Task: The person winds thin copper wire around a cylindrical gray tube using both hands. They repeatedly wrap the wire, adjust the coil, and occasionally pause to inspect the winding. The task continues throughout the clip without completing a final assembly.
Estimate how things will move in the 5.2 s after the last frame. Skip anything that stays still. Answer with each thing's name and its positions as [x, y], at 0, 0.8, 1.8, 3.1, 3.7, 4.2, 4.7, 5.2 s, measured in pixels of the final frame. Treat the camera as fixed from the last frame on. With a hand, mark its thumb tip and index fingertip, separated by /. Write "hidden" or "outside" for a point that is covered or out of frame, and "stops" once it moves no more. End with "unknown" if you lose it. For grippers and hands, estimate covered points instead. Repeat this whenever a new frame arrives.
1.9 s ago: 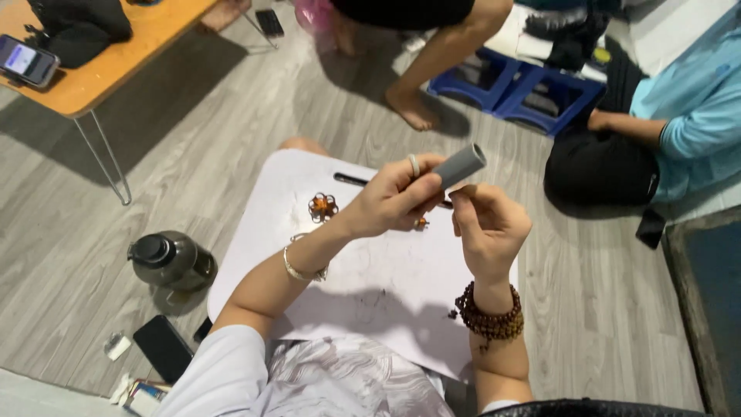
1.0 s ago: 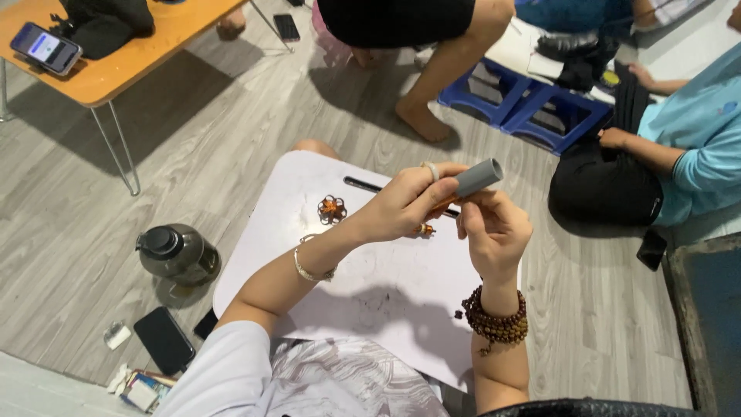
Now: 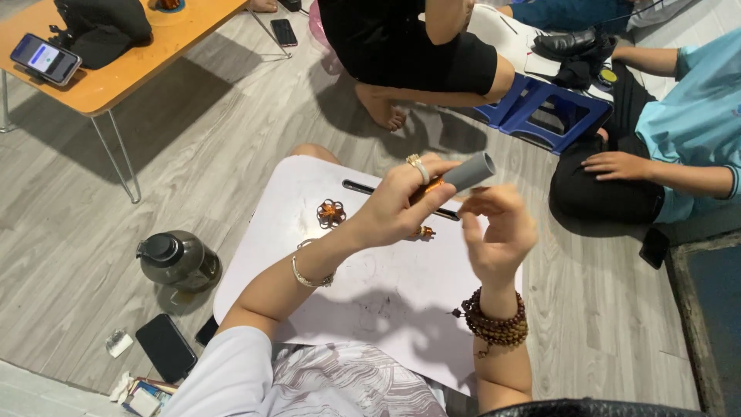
gray tube wound with copper wire: [452, 182] [455, 188] [429, 150] [448, 175] [450, 176] [443, 179] [454, 177] [456, 176]
left hand: [452, 186]/[469, 165] [439, 187]/[469, 183] [419, 156]/[444, 135] [439, 178]/[433, 168] [436, 182]/[436, 182] [428, 174]/[433, 171] [428, 178]/[431, 170] [428, 183]/[438, 174]
right hand: [468, 208]/[474, 197] [476, 205]/[476, 208] [447, 179]/[460, 158] [432, 194]/[448, 166] [444, 197]/[451, 172] [438, 196]/[446, 175] [449, 193]/[458, 174] [445, 193]/[461, 174]

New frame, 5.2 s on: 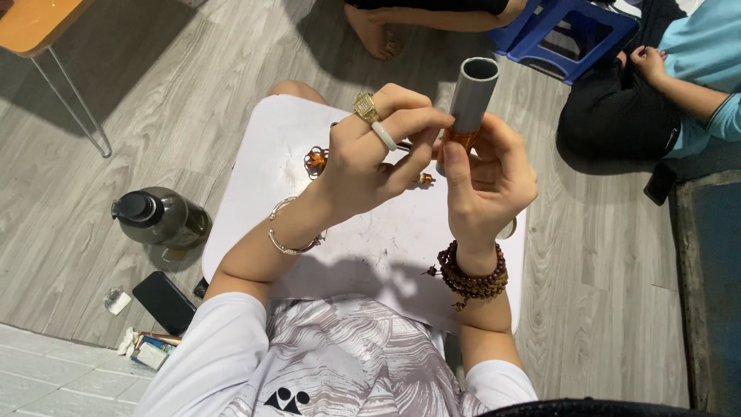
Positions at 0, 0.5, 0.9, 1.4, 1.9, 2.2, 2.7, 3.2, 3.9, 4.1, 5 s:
gray tube wound with copper wire: [467, 119] [464, 118] [464, 118] [461, 118] [461, 121] [460, 124] [458, 127] [462, 126] [478, 120] [462, 127] [456, 132]
left hand: [432, 130]/[445, 117] [440, 133]/[444, 119] [432, 129]/[439, 116] [426, 135]/[430, 125] [424, 135]/[426, 131] [422, 141]/[429, 135] [425, 136]/[427, 135] [428, 137]/[432, 129] [433, 131]/[440, 103] [456, 142]/[451, 87] [447, 140]/[452, 102]
right hand: [453, 141]/[472, 115] [446, 138]/[473, 114] [449, 136]/[476, 113] [448, 136]/[478, 111] [443, 136]/[479, 118] [442, 137]/[479, 122] [438, 137]/[479, 129] [445, 140]/[479, 123] [485, 139]/[466, 118] [467, 144]/[458, 125] [467, 145]/[454, 134]

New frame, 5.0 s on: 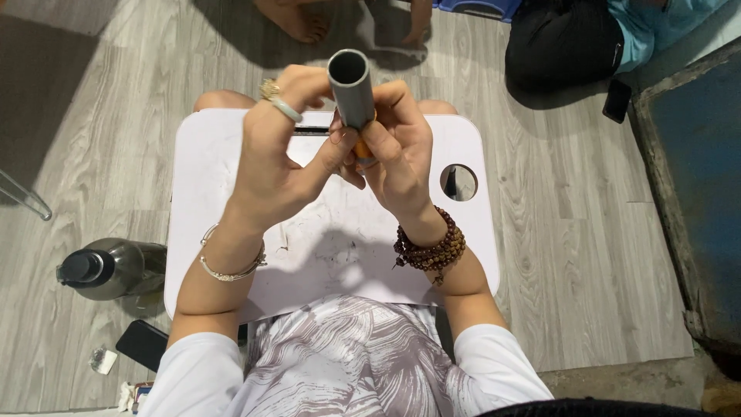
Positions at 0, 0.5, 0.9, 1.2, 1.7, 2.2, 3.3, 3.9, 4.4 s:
gray tube wound with copper wire: [359, 112] [367, 110] [365, 106] [387, 92] [384, 105] [386, 105] [381, 103] stops
left hand: [351, 124]/[344, 81] [337, 124]/[339, 121] [337, 135]/[333, 127] [333, 104]/[328, 108] [303, 93]/[302, 103] [344, 116]/[347, 91] [349, 128]/[347, 116] [358, 134]/[357, 117] [353, 130]/[359, 118]
right hand: [372, 125]/[362, 114] [380, 121]/[365, 99] [373, 123]/[370, 93] [387, 112]/[394, 83] [383, 125]/[396, 93] [401, 115]/[385, 110] [397, 112]/[370, 102] [399, 121]/[383, 102] [394, 126]/[384, 104]

